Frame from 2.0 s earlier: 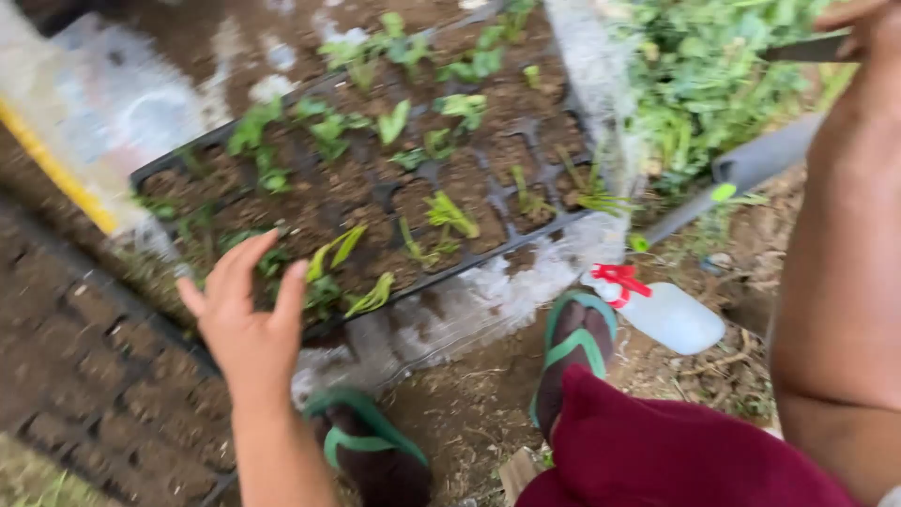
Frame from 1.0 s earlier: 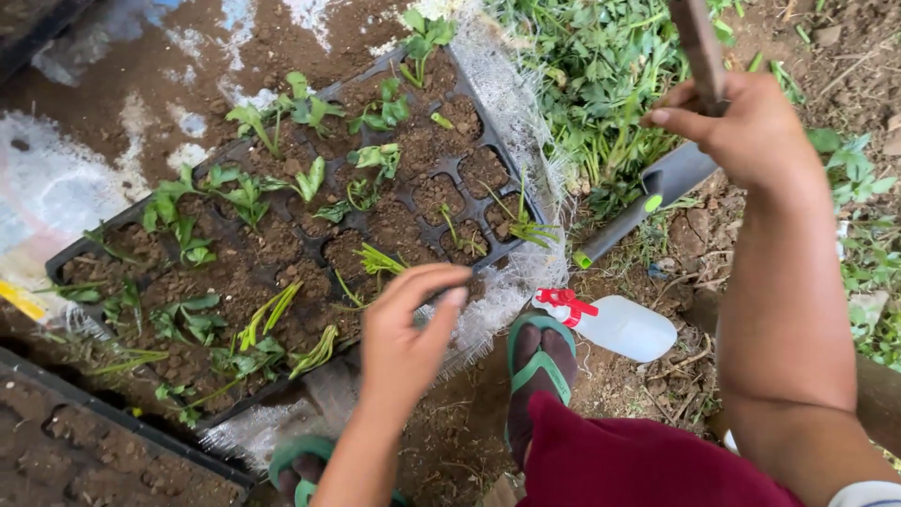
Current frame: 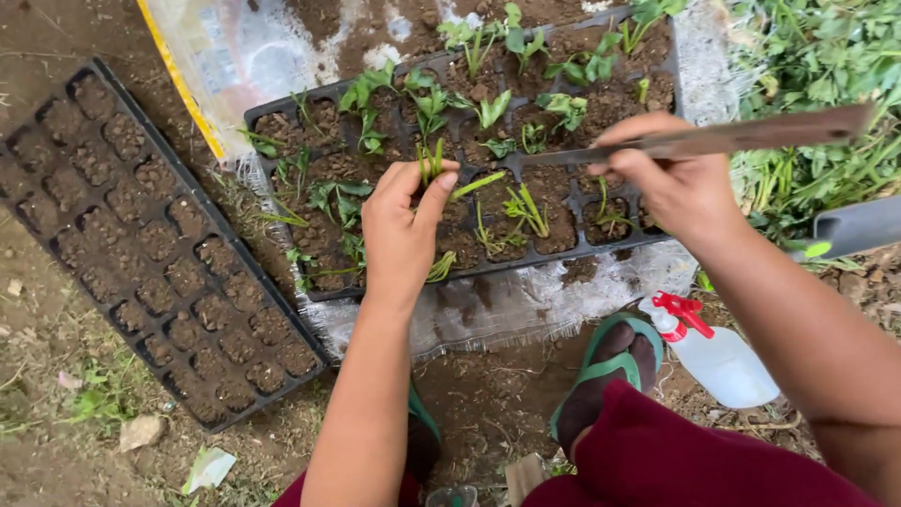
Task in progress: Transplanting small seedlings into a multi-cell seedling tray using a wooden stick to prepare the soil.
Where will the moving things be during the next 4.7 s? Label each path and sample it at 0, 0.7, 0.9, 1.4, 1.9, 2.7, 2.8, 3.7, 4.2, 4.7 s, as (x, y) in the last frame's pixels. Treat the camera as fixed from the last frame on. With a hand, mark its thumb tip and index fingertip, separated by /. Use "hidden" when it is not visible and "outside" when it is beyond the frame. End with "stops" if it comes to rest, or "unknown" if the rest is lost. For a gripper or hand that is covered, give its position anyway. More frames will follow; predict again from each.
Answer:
wooden-handled knife: (690, 142) (578, 193) (572, 189) (578, 196) (563, 206) (574, 197) (574, 199) (561, 209) (600, 213) (585, 206)
trimmed seedling with pale base: (431, 161) (418, 158) (433, 161) (454, 183) (473, 201) (479, 223) (478, 224) (483, 227) (482, 225) (482, 212)
left hand: (448, 175)/(456, 166) (402, 152)/(419, 138) (440, 158)/(448, 148) (456, 179)/(457, 166) (470, 203)/(469, 188) (470, 209)/(479, 203) (467, 209)/(477, 203) (479, 213)/(487, 204) (474, 215)/(486, 202) (478, 208)/(480, 183)
right hand: (613, 157)/(601, 144) (547, 187)/(535, 195) (544, 185)/(527, 193) (566, 184)/(537, 194) (553, 196)/(522, 206) (549, 191)/(525, 193) (549, 191)/(525, 193) (544, 199)/(522, 201) (585, 205)/(556, 209) (569, 198)/(541, 205)

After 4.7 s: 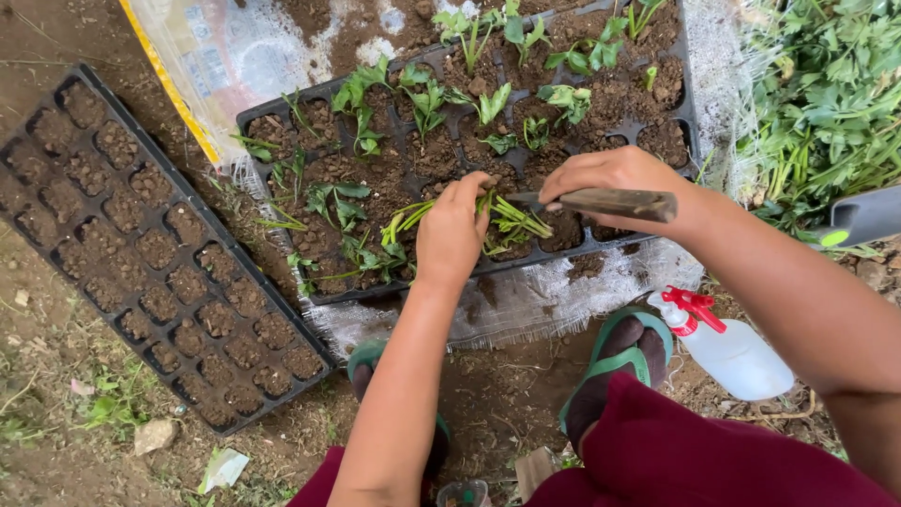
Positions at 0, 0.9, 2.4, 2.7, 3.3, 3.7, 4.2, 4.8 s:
wooden-handled knife: (591, 201) (601, 192) outside (763, 269) (650, 274) (669, 301) (646, 281) (639, 283)
bright green multi-stem seedling: (522, 218) (522, 218) (522, 218) (522, 218) (519, 216) (540, 235) stops
left hand: (479, 204)/(481, 178) (488, 202)/(490, 180) (478, 208)/(478, 194) (536, 279)/(537, 269) (558, 258)/(518, 230) (554, 250)/(551, 234) (545, 254)/(536, 239) (543, 255)/(533, 242)
right hand: (575, 193)/(545, 201) (559, 187)/(545, 185) outside (671, 245)/(652, 242) (604, 252)/(588, 244) (626, 276)/(615, 274) (608, 261)/(598, 253) (611, 260)/(595, 256)

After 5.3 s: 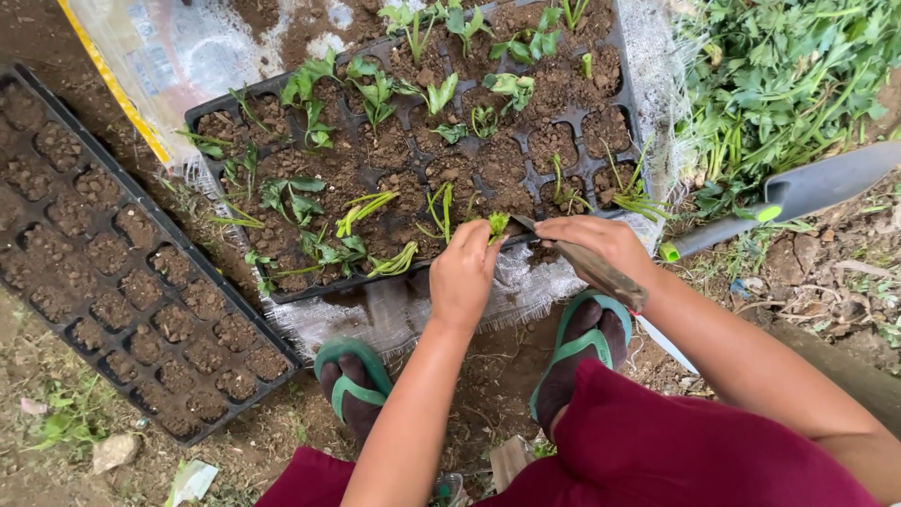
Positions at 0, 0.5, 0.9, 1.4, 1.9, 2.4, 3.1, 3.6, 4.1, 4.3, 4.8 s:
wooden-handled knife: (580, 259) (588, 262) (614, 248) (596, 265) (594, 264) (617, 261) (817, 227) (789, 232) (638, 293) (636, 331) (570, 347)
bright green multi-stem seedling: (497, 224) (504, 221) (504, 215) (502, 218) (512, 222) (515, 224) (514, 245) (514, 245) (476, 259) (475, 279) (495, 328)
left hand: (497, 243)/(488, 228) (502, 238)/(496, 224) (505, 233)/(496, 199) (507, 231)/(497, 196) (511, 233)/(508, 209) (509, 235)/(509, 215) (531, 286)/(519, 246) (505, 277)/(482, 256) (473, 264)/(468, 250) (464, 283)/(455, 271) (524, 355)/(481, 311)
right hand: (568, 240)/(539, 236) (567, 240)/(546, 239) (573, 227)/(566, 222) (563, 246)/(550, 242) (556, 239)/(543, 235) (577, 239)/(567, 232) (807, 217)/(810, 196) (792, 223)/(785, 219) (602, 286)/(596, 266) (613, 315)/(601, 297) (542, 344)/(544, 329)

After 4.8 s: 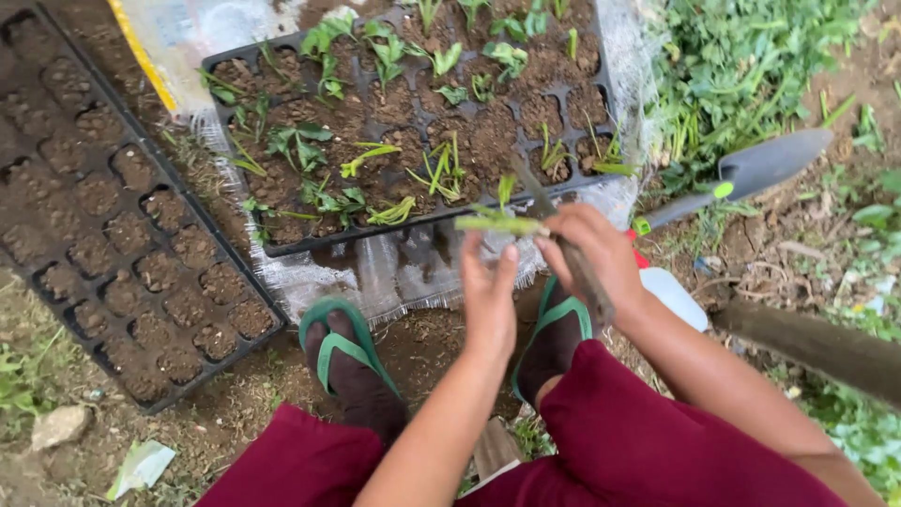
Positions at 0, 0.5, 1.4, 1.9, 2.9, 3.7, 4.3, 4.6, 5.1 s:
wooden-handled knife: (563, 242) (607, 214) (550, 121) (539, 180) (566, 221) (575, 201) (596, 195) (575, 202) (575, 189)
bright green multi-stem seedling: (497, 223) (452, 209) (474, 146) (482, 143) (536, 150) (512, 150) (508, 144) stops
left hand: (524, 239)/(481, 222) (463, 207)/(465, 196) (473, 152)/(473, 142) (481, 150)/(480, 138) (523, 152)/(524, 146) (499, 159)/(498, 152) (501, 149)/(501, 139) (500, 149)/(500, 139) (497, 152)/(493, 144)
right hand: (538, 240)/(539, 227) (583, 218)/(583, 197) (523, 136)/(529, 130) (518, 175)/(514, 164) (532, 200)/(531, 189) (544, 190)/(537, 181) (564, 179)/(559, 169) (549, 189)/(539, 187) (546, 179)/(538, 179)

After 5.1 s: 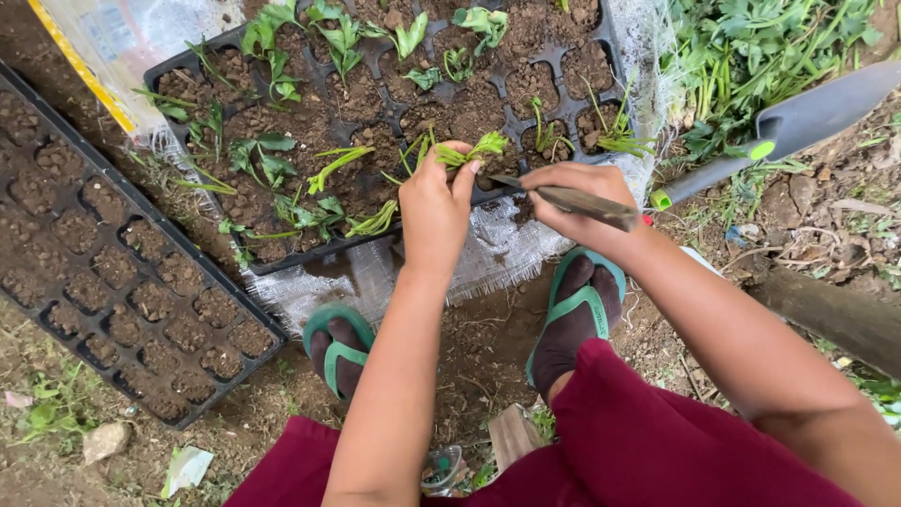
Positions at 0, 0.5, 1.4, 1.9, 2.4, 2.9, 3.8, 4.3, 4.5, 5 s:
wooden-handled knife: (566, 199) (565, 194) (573, 195) (574, 205) (594, 187) (602, 221) (567, 190) hidden hidden hidden
bright green multi-stem seedling: (473, 151) (473, 162) (479, 170) (479, 178) (499, 180) (508, 163) (507, 150) (505, 159) (502, 159) (506, 166)
left hand: (470, 160)/(464, 150) (471, 166)/(463, 157) (478, 176)/(470, 169) (476, 181)/(470, 171) (492, 185)/(486, 172) (500, 165)/(497, 159) (500, 170)/(498, 156) (498, 178)/(492, 164) (494, 180)/(490, 167) (493, 185)/(492, 176)
right hand: (530, 188)/(520, 190) (533, 187)/(525, 188) (541, 190)/(528, 192) (540, 197)/(533, 202) (552, 173)/(545, 166) (562, 205)/(555, 186) (607, 251)/(582, 195) (603, 253)/(566, 199) (613, 231)/(572, 184) (606, 224)/(566, 192)

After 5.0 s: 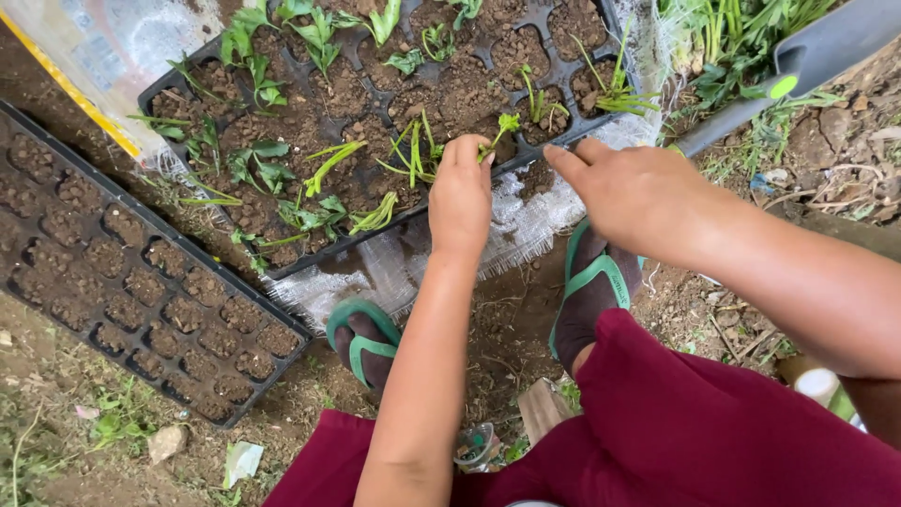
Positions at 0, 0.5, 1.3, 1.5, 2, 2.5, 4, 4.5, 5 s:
wooden-handled knife: hidden (534, 142) (532, 136) (531, 140) (557, 145) (663, 139) (462, 196) (455, 191) (444, 186)
bright green multi-stem seedling: (497, 135) (494, 140) (481, 135) (491, 139) (494, 142) (476, 154) stops
thin seedling with curled roots: (408, 172) (408, 172) (408, 172) (408, 172) (408, 172) (408, 172) (395, 194) (418, 247) (414, 239)
left hand: (487, 157)/(485, 148) (481, 169)/(480, 153) (482, 161)/(476, 156) (485, 160)/(479, 152) (486, 162)/(486, 150) (483, 234)/(454, 203) (395, 200)/(378, 197) (429, 252)/(417, 226) (411, 242)/(414, 235)
right hand: (604, 185)/(561, 155) (596, 162)/(580, 161) (616, 136)/(549, 124) (613, 152)/(544, 134) (664, 164)/(581, 138) (722, 158)/(654, 128) (525, 201)/(510, 205) (497, 184)/(495, 185) (493, 187)/(487, 185)

